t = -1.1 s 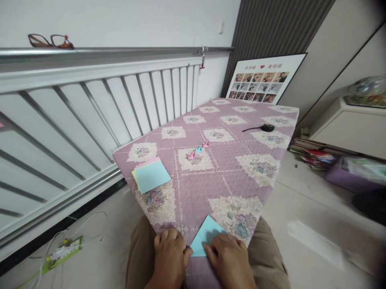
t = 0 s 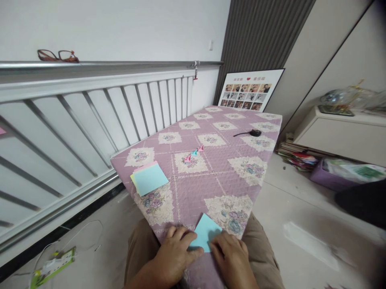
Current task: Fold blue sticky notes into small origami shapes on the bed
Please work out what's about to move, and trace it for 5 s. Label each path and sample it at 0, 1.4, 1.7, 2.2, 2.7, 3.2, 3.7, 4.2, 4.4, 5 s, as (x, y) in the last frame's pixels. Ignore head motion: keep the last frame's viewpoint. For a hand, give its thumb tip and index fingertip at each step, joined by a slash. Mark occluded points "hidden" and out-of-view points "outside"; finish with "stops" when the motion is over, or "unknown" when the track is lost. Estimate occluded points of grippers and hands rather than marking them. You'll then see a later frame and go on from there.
folded blue paper: (204, 233) (205, 236) (205, 236) (202, 235) (204, 233) (196, 237) (201, 236) (203, 234) stops
left hand: (196, 254)/(206, 251) (177, 258)/(185, 254) (178, 259)/(186, 254) (174, 258)/(185, 254) (183, 249)/(190, 245) (177, 238)/(184, 232) (193, 259)/(198, 242) (201, 248)/(206, 242) (202, 247)/(206, 244) (187, 245)/(195, 240)
right hand: (212, 243)/(211, 247) (217, 260)/(210, 251) (224, 260)/(218, 255) (201, 251)/(197, 246) (201, 248)/(199, 248) (204, 240)/(200, 245) (210, 233)/(211, 219) (213, 235)/(209, 218) (213, 238)/(209, 236) (208, 251)/(207, 250)

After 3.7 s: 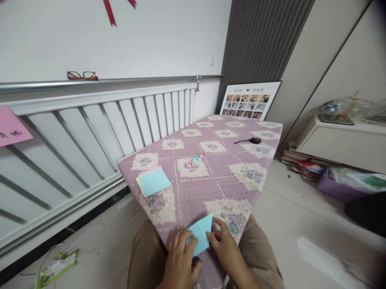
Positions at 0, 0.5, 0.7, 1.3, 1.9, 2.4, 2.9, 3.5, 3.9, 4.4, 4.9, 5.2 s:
left hand: (193, 256)/(198, 240) (201, 247)/(206, 241) (202, 245)/(206, 243) (187, 244)/(195, 239) (188, 232)/(188, 236) (185, 232)/(186, 235) (185, 229)/(186, 234) (186, 229)/(185, 233) (187, 229)/(185, 232) (186, 229)/(184, 231) (184, 229)/(181, 229) (193, 232)/(196, 229)
right hand: (209, 231)/(210, 219) (212, 234)/(209, 219) (212, 237)/(208, 236) (208, 249)/(206, 248) (205, 242)/(206, 247) (206, 241)/(208, 246) (205, 241)/(208, 247) (206, 238)/(207, 242) stops

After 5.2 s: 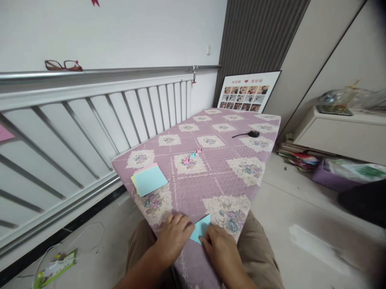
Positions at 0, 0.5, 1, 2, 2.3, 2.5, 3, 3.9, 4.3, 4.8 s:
folded blue paper: (199, 230) (202, 228) (200, 230) (202, 231) (201, 232) (201, 234) (201, 239) (198, 240) (197, 245) (194, 250)
left hand: (190, 232)/(193, 228) (197, 240)/(201, 234) (185, 246)/(191, 236) (192, 247)/(200, 232) (191, 248)/(201, 234) (192, 249)/(201, 234) (191, 250)/(199, 236) (190, 256)/(197, 249) (192, 251)/(196, 248) (194, 250)/(194, 251)
right hand: (204, 237)/(206, 241) (205, 247)/(199, 239) (200, 250)/(197, 241) (216, 243)/(214, 235) (209, 220)/(211, 211) (209, 219)/(211, 215) (206, 243)/(209, 216) (209, 247)/(221, 223) (210, 252)/(213, 224) (206, 259)/(205, 256)

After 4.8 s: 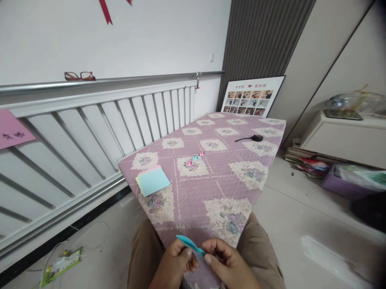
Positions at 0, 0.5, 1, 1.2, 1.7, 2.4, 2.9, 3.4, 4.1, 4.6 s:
folded blue paper: (193, 246) (193, 250) (196, 254) (194, 253) (203, 259) (202, 257) (200, 258) (205, 277) (207, 271) (201, 265)
left hand: (193, 247)/(194, 249) (194, 252)/(194, 252) (195, 252)/(194, 254) (194, 252)/(194, 253) (198, 262)/(201, 266) (192, 247)/(191, 239) (190, 250)/(192, 242) (190, 276)/(208, 247) (200, 284)/(197, 275) (195, 265)/(194, 263)
right hand: (204, 253)/(203, 253) (204, 257)/(200, 254) (204, 254)/(203, 257) (207, 259)/(203, 259) (202, 259)/(200, 267) (200, 249)/(205, 256) (204, 283)/(199, 272) (205, 286)/(209, 288) (216, 275)/(203, 279) (212, 273)/(195, 277)

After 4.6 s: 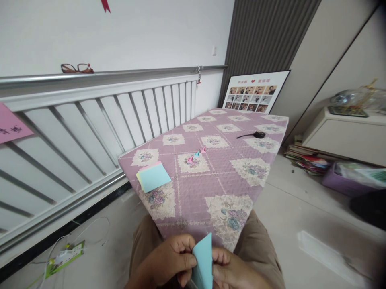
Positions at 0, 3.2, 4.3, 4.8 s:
folded blue paper: (204, 262) hidden (208, 243) (206, 244)

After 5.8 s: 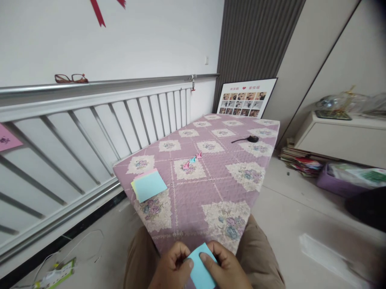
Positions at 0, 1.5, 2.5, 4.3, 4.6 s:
folded blue paper: (202, 267) (192, 257) (192, 260) (180, 246) (191, 230)
left hand: (194, 260)/(188, 264) (186, 242)/(188, 248) (185, 240)/(183, 257) (173, 228)/(173, 239) (189, 244)/(191, 245)
right hand: (200, 251)/(205, 263) (200, 248)/(202, 257) (201, 242)/(206, 256) unknown

